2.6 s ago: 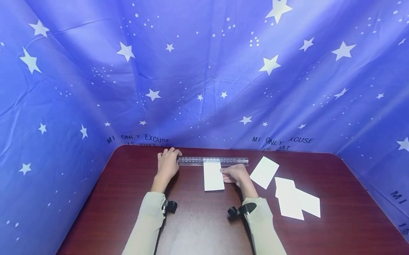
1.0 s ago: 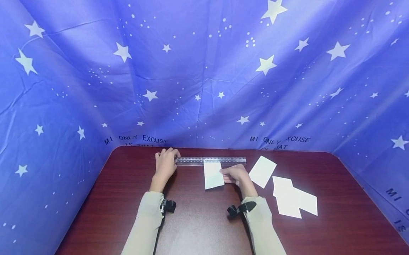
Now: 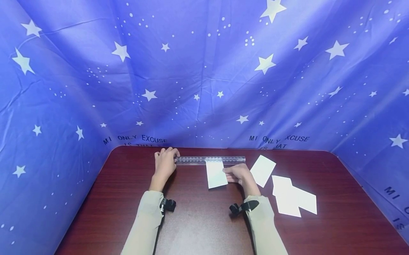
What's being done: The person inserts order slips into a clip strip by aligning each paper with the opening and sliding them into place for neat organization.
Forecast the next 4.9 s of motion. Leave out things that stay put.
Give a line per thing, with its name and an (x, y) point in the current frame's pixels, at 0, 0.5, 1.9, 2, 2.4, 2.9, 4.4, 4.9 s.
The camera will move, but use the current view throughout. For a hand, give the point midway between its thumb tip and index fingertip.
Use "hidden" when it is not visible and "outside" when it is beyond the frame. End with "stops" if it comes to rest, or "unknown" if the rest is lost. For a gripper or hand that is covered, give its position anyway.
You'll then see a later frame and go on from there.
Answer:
white paper order slip: (216, 174) (219, 173) (220, 174) (221, 174) (221, 173) (224, 175) stops
right hand: (228, 172) (231, 172) (233, 170) (233, 169) (234, 170) (236, 170) stops

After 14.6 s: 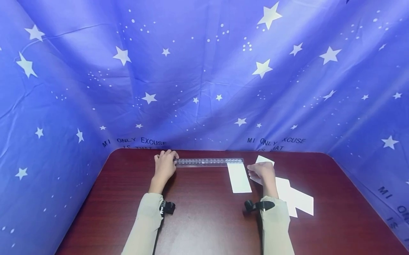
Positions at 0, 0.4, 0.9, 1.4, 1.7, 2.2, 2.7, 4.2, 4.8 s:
right hand: (254, 169) (259, 159) (265, 155) (271, 164) (270, 164) (268, 167) (264, 169) (267, 170) (267, 171)

